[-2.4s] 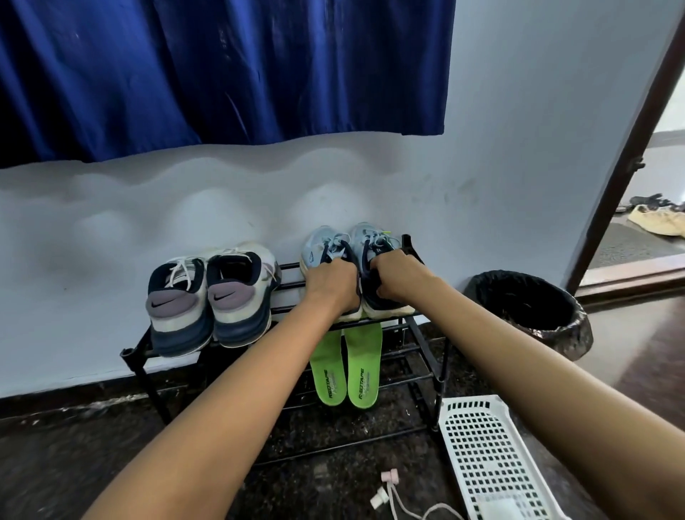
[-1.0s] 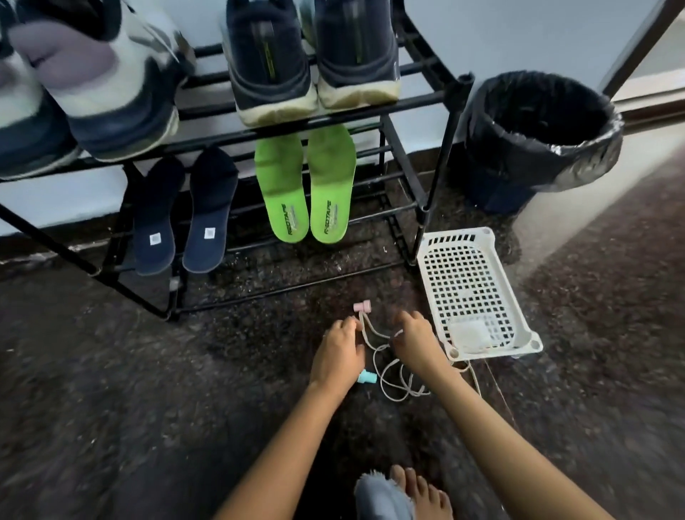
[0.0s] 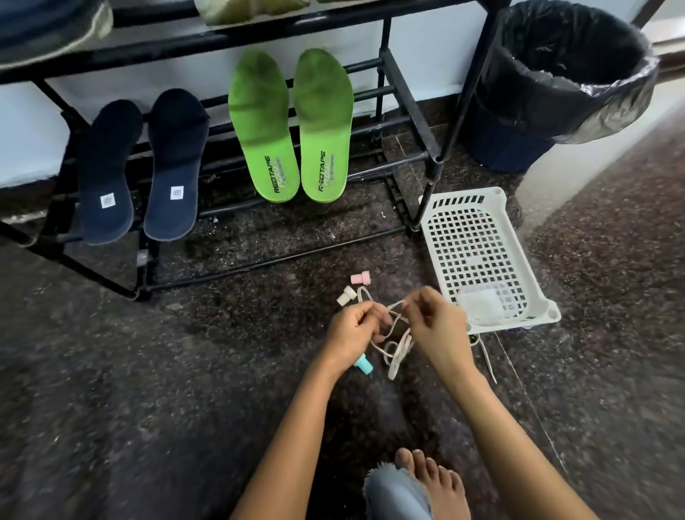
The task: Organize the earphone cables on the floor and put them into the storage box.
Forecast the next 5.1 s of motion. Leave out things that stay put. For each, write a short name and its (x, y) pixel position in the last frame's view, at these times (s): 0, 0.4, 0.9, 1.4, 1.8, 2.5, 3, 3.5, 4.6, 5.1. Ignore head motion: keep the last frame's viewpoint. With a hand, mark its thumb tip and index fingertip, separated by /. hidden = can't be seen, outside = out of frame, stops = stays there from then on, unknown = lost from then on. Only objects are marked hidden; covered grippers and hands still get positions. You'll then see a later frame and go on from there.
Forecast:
long white shoelace: (396, 338) (392, 300) (368, 309) (377, 321) (392, 259) (372, 276) (364, 305) (386, 280) (355, 315) (357, 299)
left hand: (377, 309)/(387, 322) (358, 276)/(371, 293) (363, 265)/(375, 269) (376, 271)/(380, 269) (339, 267)/(352, 285) (360, 238)/(373, 252) (357, 255)/(366, 259) (378, 288)/(389, 302) (361, 282)/(371, 301) (349, 265)/(362, 271)
right hand: (407, 303)/(407, 311) (414, 288)/(420, 252) (371, 306)/(381, 288) (377, 287)/(378, 297) (423, 254)/(419, 258) (388, 299)/(376, 306) (368, 333)/(360, 351) (403, 221)/(391, 237) (371, 313)/(350, 299) (366, 325)/(353, 344)

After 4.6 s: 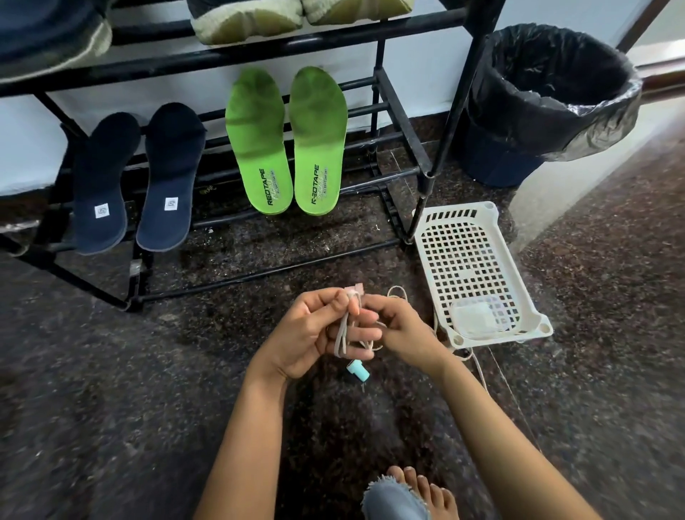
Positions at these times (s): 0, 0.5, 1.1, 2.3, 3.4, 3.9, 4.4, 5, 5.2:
long white shoelace: (345, 327) (348, 311) (376, 293) (343, 315) (334, 307) (335, 318) (368, 292) (339, 316) (347, 313)
left hand: (350, 294)/(361, 314) (341, 277)/(353, 283) (372, 317)/(378, 335) (335, 283)/(350, 291) (324, 280)/(344, 289) (331, 289)/(344, 296) (361, 318)/(375, 330) (341, 290)/(341, 306) (350, 280)/(354, 301)
right hand: (362, 325)/(341, 311) (356, 338)/(344, 356) (396, 210)/(375, 218) (364, 326)/(353, 344) (343, 313)/(330, 293) (358, 349)/(348, 369) (389, 191)/(379, 191) (392, 320)/(404, 311) (361, 336)/(342, 296)

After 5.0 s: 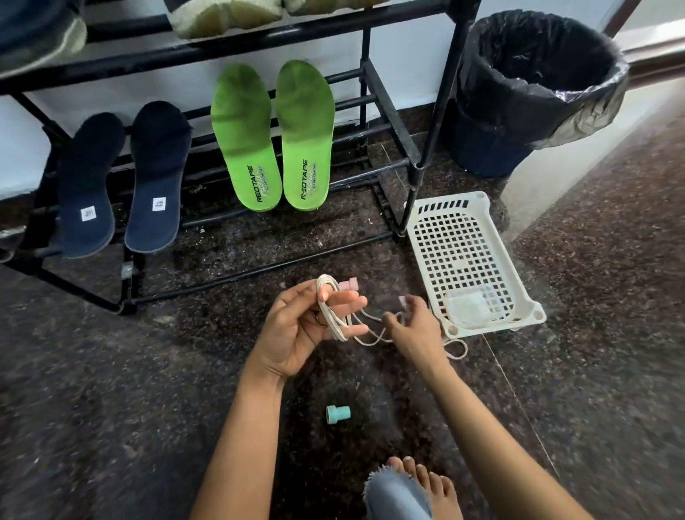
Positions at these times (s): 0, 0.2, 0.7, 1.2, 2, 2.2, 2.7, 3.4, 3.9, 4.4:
long white shoelace: (333, 311) (340, 307) (338, 301) (360, 308) (350, 305) (363, 310) (358, 301) (438, 252) (461, 221) (463, 226)
left hand: (332, 285)/(333, 301) (341, 274)/(346, 295) (327, 273)/(341, 282) (371, 304)/(376, 314) (349, 286)/(360, 290) (364, 291)/(376, 296) (355, 277)/(367, 285) (426, 247)/(436, 249) (451, 237)/(459, 224) (448, 231)/(444, 218)
right hand: (387, 313)/(399, 303) (355, 329)/(336, 291) (358, 324)/(350, 351) (369, 243)/(354, 246) (362, 275)/(368, 300) (362, 240)/(375, 262) (365, 299)/(350, 301) (450, 242)/(447, 263) (474, 222)/(468, 229) (475, 231)/(470, 240)

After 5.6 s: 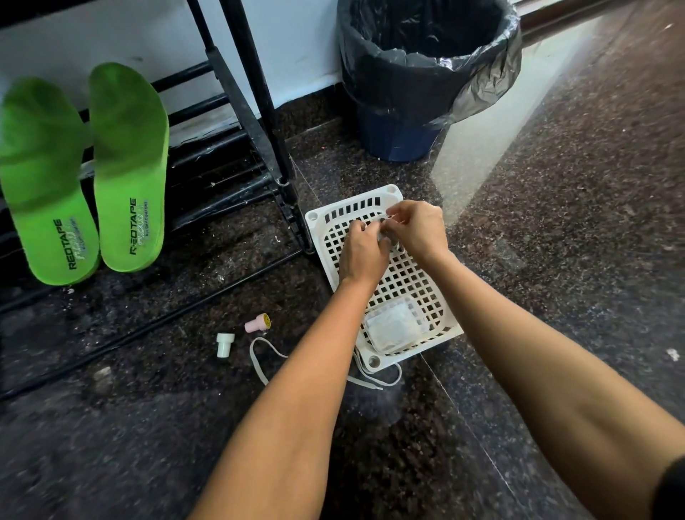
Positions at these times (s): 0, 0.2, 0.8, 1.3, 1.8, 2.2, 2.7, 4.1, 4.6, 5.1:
white shoelace: (361, 378) (361, 378) (361, 378) (300, 372) (266, 341) (248, 402) (254, 412) (256, 402) (246, 356) (209, 381)
left hand: (385, 236)/(380, 230) (386, 239)/(378, 226) (328, 258)/(328, 239) (287, 352)/(291, 338) (244, 356)/(257, 357) (210, 347)/(216, 382) (198, 328)/(215, 356) (229, 331)/(244, 340) (193, 360)/(220, 374) (204, 334)/(215, 366)
right hand: (384, 223)/(388, 216) (391, 220)/(388, 223) (390, 246)/(386, 242) (314, 358)/(310, 352) (297, 316)/(294, 317) (250, 333)/(236, 333) (234, 360)/(205, 323) (232, 331)/(221, 374) (284, 266)/(274, 291) (247, 371)/(213, 345)

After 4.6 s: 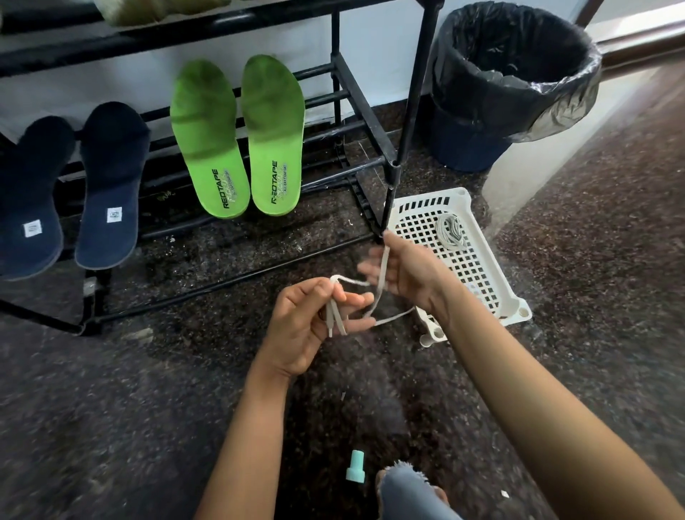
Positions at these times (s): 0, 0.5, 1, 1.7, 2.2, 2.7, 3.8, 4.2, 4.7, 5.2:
white shoelace: (359, 295) (334, 306) (339, 303) (332, 311) (338, 312) (343, 321) (343, 309) (360, 308) (349, 295) (372, 294)
left hand: (341, 280)/(350, 299) (338, 267)/(348, 291) (336, 268)/(349, 286) (335, 287)/(344, 314) (337, 281)/(353, 303) (331, 271)/(348, 286) (331, 278)/(346, 285) (359, 294)/(373, 302) (348, 272)/(361, 278) (364, 270)/(379, 281)
right hand: (382, 235)/(366, 256) (348, 312)/(324, 287) (350, 300)/(341, 326) (364, 276)/(360, 287) (355, 332)/(340, 280) (346, 346)/(331, 366) (352, 346)/(345, 360) (358, 250)/(371, 276) (362, 311)/(361, 337) (408, 269)/(396, 252)

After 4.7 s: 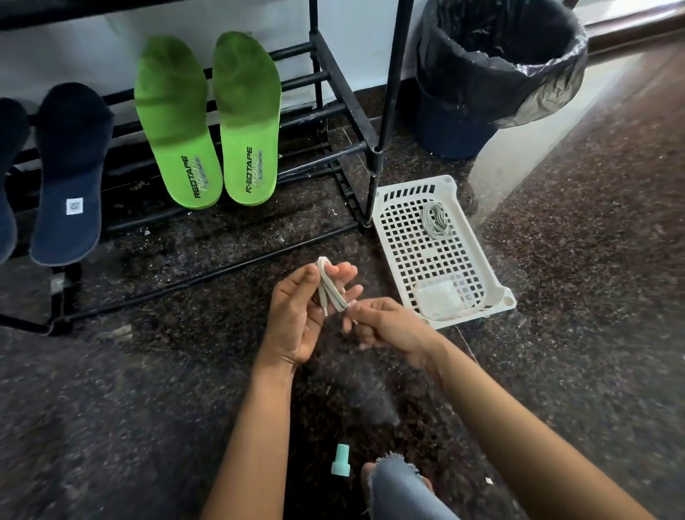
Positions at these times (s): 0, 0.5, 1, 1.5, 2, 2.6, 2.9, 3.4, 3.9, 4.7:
white shoelace: (331, 287) (355, 286) (368, 266) (411, 243) (411, 214) (410, 216) stops
small pink plastic cap: hidden hidden hidden (315, 282) (315, 282) (315, 282) (315, 282) (315, 282) (306, 287) (395, 236)
left hand: (328, 264)/(342, 270) (346, 261)/(362, 272) (357, 244)/(369, 257) (404, 233)/(414, 238) (409, 233)/(415, 219) (395, 220)/(404, 210) (398, 218)/(396, 199) (298, 286)/(298, 273) (285, 308)/(284, 298) (331, 295)/(334, 287)
right hand: (344, 303)/(344, 330) (391, 260)/(379, 242) (375, 272)/(361, 268) (427, 246)/(417, 258) (430, 227)/(418, 234) (427, 220)/(427, 223) (435, 213)/(433, 221) (356, 282)/(346, 267) (310, 283)/(304, 278) (402, 233)/(395, 229)

